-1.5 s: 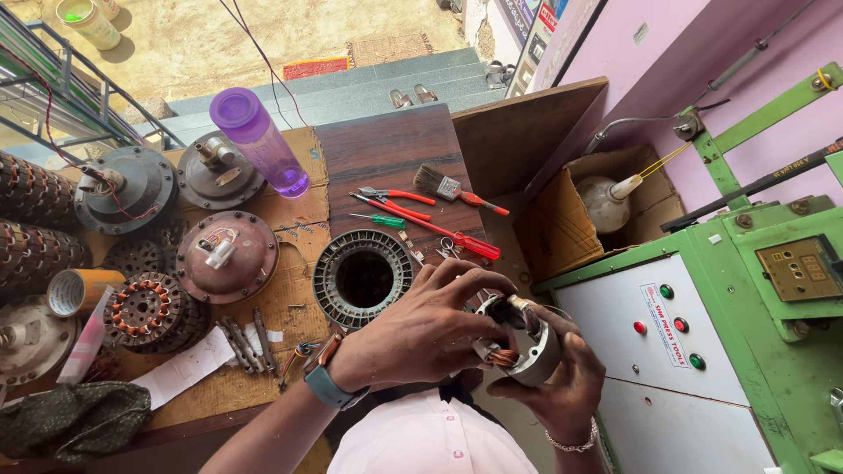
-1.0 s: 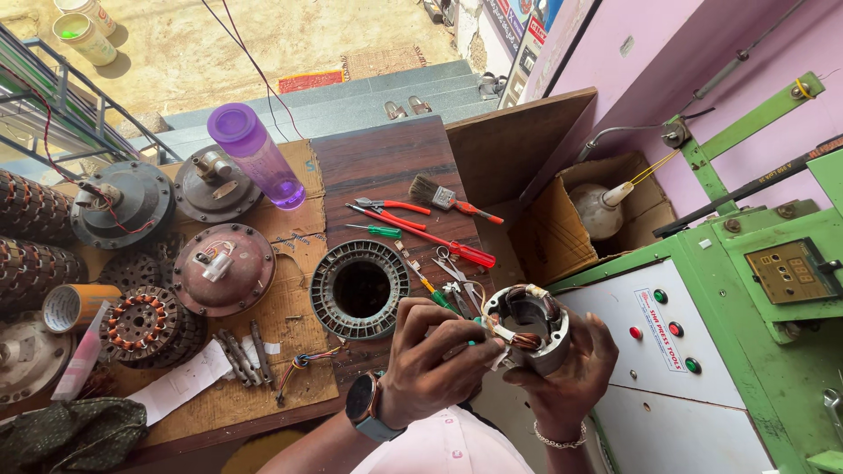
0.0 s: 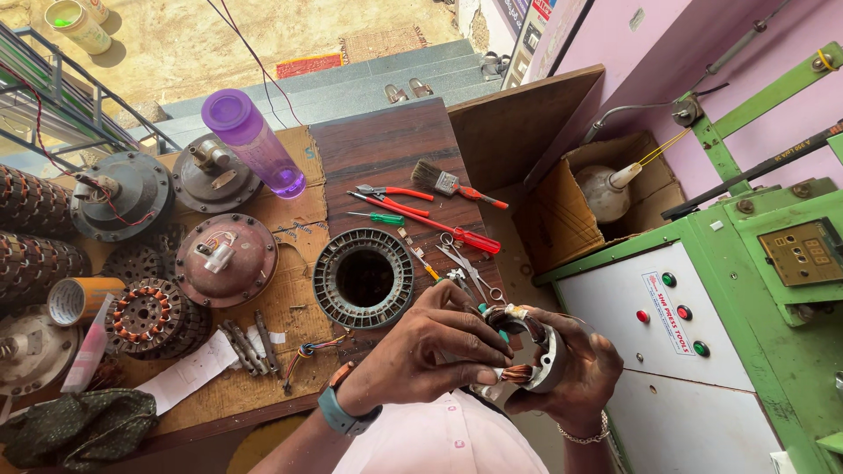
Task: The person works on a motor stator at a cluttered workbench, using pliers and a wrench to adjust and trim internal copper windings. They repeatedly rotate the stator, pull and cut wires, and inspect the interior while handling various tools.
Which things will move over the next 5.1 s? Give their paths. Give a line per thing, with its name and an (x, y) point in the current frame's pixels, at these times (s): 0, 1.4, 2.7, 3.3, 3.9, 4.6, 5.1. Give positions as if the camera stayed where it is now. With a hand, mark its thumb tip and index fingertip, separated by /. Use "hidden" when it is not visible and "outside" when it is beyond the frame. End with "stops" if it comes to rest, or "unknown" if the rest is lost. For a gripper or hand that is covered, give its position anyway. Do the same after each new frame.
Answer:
motor stator with copper windings: (519, 349) (490, 343) (451, 340) (459, 315) (462, 298) (444, 289) (379, 292)
scrap of white insulation paper: (489, 390) (348, 220) hidden hidden hidden hidden hidden
left hand: (494, 389)/(504, 367) (353, 223)/(360, 210) (418, 337)/(416, 328) (435, 332)/(430, 306) (429, 328)/(430, 291) (430, 319)/(407, 249) (412, 326)/(352, 246)
right hand: (533, 389)/(568, 328) (495, 410)/(554, 326) (467, 396)/(510, 287) (451, 363)/(521, 281) (439, 337)/(488, 269) (437, 311)/(489, 230) (461, 305)/(492, 217)

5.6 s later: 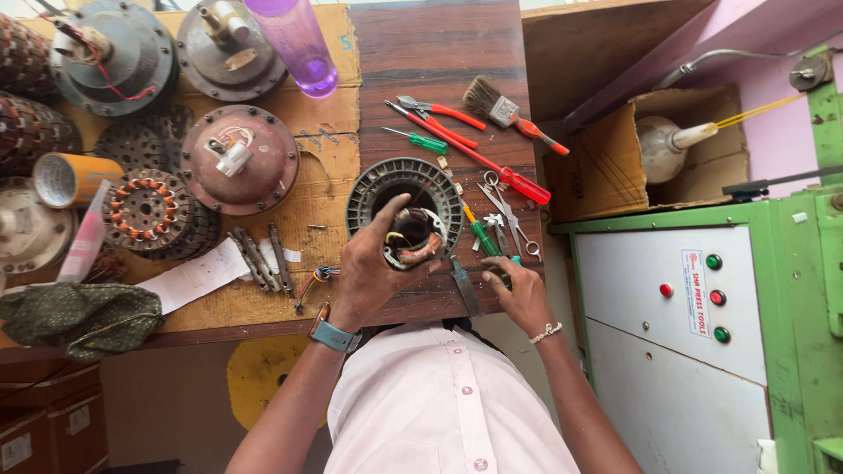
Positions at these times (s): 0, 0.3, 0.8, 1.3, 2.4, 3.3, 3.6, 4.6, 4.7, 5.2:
motor stator with copper windings: (414, 238) (414, 227) (416, 221) (415, 225) (415, 229) (418, 221) stops
steel scissors: (508, 216) (508, 216) (473, 206) (510, 198) (490, 254) (490, 254) (503, 241) (476, 228) (480, 228) (492, 220)
left hand: (438, 263)/(405, 191) (438, 255)/(410, 190) (443, 243)/(407, 188) (439, 252)/(414, 189) (436, 260)/(420, 194) (434, 259)/(419, 174) (437, 258)/(422, 186) stops
right hand: (485, 275)/(486, 260) (528, 246)/(528, 240) (505, 229)/(513, 197) (527, 212)/(537, 215) (472, 266)/(471, 246) (475, 266)/(471, 244) (482, 251)/(474, 239) (469, 231)/(462, 246) (471, 231)/(463, 238) (479, 219)/(469, 225)

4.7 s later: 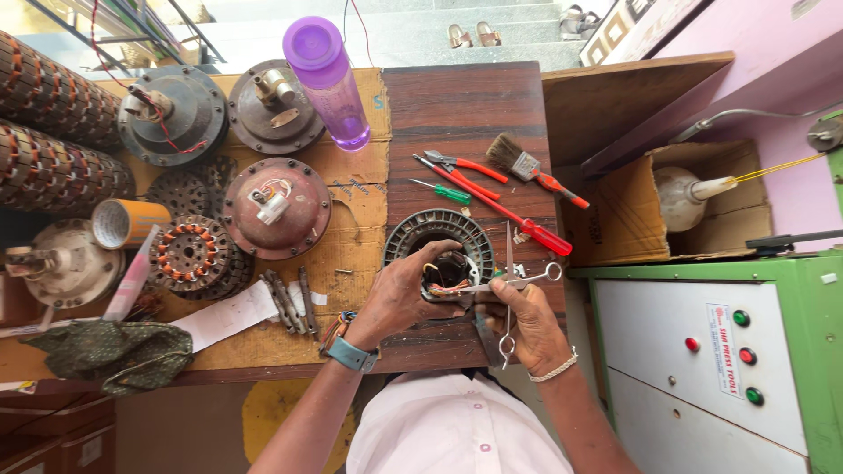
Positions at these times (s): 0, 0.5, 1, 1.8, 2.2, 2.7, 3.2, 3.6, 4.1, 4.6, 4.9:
motor stator with copper windings: (449, 276) (449, 273) (455, 269) (449, 267) (448, 266) (462, 296) (505, 279) (524, 274) (534, 272) (548, 269) (544, 276)
steel scissors: (508, 284) (525, 279) (527, 270) (514, 270) (530, 278) hidden hidden hidden (496, 303) stops
left hand: (464, 314)/(459, 243) (465, 310)/(458, 239) (467, 309)/(458, 239) (466, 303)/(453, 236) (467, 303)/(453, 235) (489, 341)/(467, 252) (497, 306)/(464, 243) (493, 287)/(491, 269) (498, 260)/(505, 258) (525, 274)/(521, 261) (515, 277)/(522, 270)
right hand: (497, 282)/(489, 287) (507, 272)/(496, 276) (508, 267)/(502, 269) (505, 268)/(498, 248) (515, 288)/(514, 290) (534, 310)/(498, 252) (521, 303)/(505, 249) (523, 318)/(523, 250) (521, 308)/(542, 251) (546, 308)/(556, 247) (537, 318)/(549, 250)

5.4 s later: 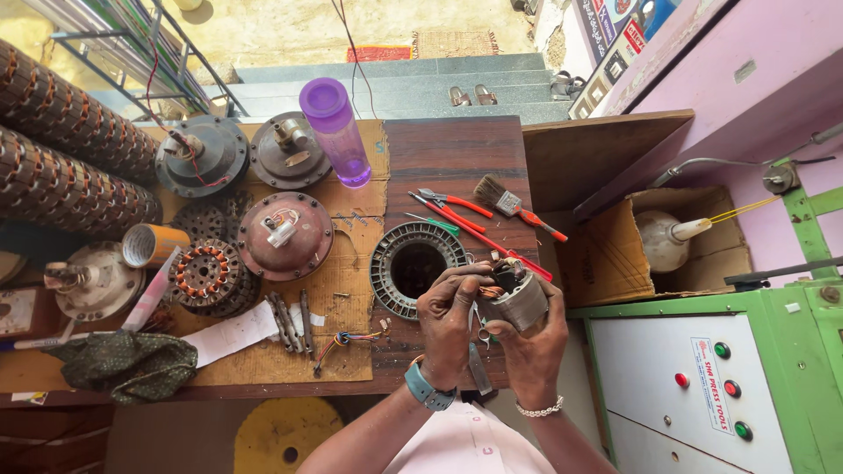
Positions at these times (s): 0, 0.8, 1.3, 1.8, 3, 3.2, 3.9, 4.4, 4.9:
motor stator with copper windings: (511, 295) (483, 272) (467, 283) (476, 283) (453, 301) (448, 311) (470, 314) (478, 322) (481, 332)
left hand: (474, 278)/(492, 279) (378, 246)/(405, 251) (449, 275)/(456, 268) (385, 248)/(407, 259) (430, 314)/(423, 304) (414, 308)/(405, 299) (440, 350)/(438, 326) (449, 341)/(445, 328) (457, 355)/(461, 335)
right hand: (495, 330)/(527, 276) (500, 296)/(490, 248) (497, 303)/(484, 254) (486, 333)/(495, 268) (478, 314)/(463, 271) (488, 294)/(448, 289) (515, 302)/(476, 291) (527, 314)/(481, 298) (518, 337)/(485, 300)

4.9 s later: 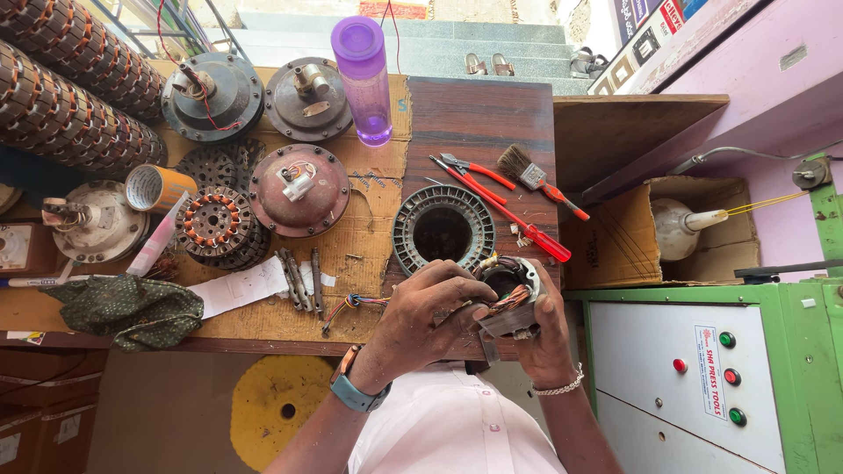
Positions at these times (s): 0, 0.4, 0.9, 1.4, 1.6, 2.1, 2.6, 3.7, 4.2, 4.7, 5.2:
motor stator with copper windings: (508, 295) (512, 290) (512, 289) (510, 285) (509, 281) (519, 282) (517, 285) (549, 280) (531, 282) (486, 300) (410, 287)
left hand: (485, 315)/(492, 296) (479, 312)/(486, 290) (464, 311)/(473, 286) (455, 297)/(471, 273) (458, 294)/(469, 270) (473, 270)/(477, 263) (478, 297)/(484, 280) (507, 298)/(509, 269) (480, 295)/(480, 284) (470, 376)/(480, 225) (412, 334)/(416, 226)
right hand: (548, 303)/(508, 265) (506, 319)/(519, 263) (483, 314)/(520, 258) (471, 312)/(522, 253) (469, 306)/(524, 248) (486, 308)/(529, 249) (490, 307)/(528, 254) (538, 309)/(569, 254) (505, 316)/(543, 255) (562, 275)/(488, 236) (526, 273)/(523, 260)

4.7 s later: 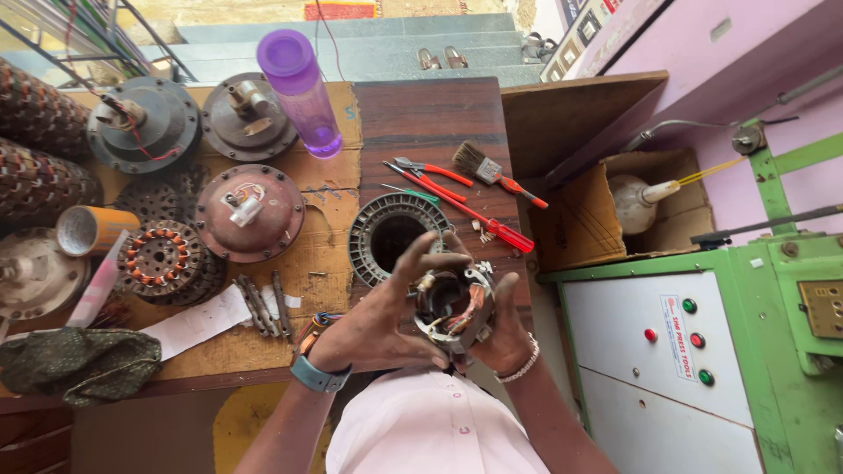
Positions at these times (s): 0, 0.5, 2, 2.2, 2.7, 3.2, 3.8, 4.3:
motor stator with copper windings: (452, 305) (373, 302) (415, 261) (414, 265) (415, 259) (437, 263) stops
teal-handled pliers: (500, 316) (500, 316) (462, 292) (433, 284) (442, 280) (465, 290) (463, 271) (459, 263)
left hand: (441, 386)/(436, 231) (378, 352)/(375, 238) (425, 297)/(422, 243) (422, 302)/(424, 243) (426, 298)/(425, 243) (451, 283)/(429, 244) (450, 289)/(433, 239) (451, 292)/(433, 241)
right hand: (522, 271)/(450, 238) (494, 269)/(492, 255) (484, 316)/(489, 265) (479, 310)/(470, 260) (466, 305)/(472, 267) (481, 303)/(488, 281) (494, 303)/(485, 256) (496, 287)/(482, 249)

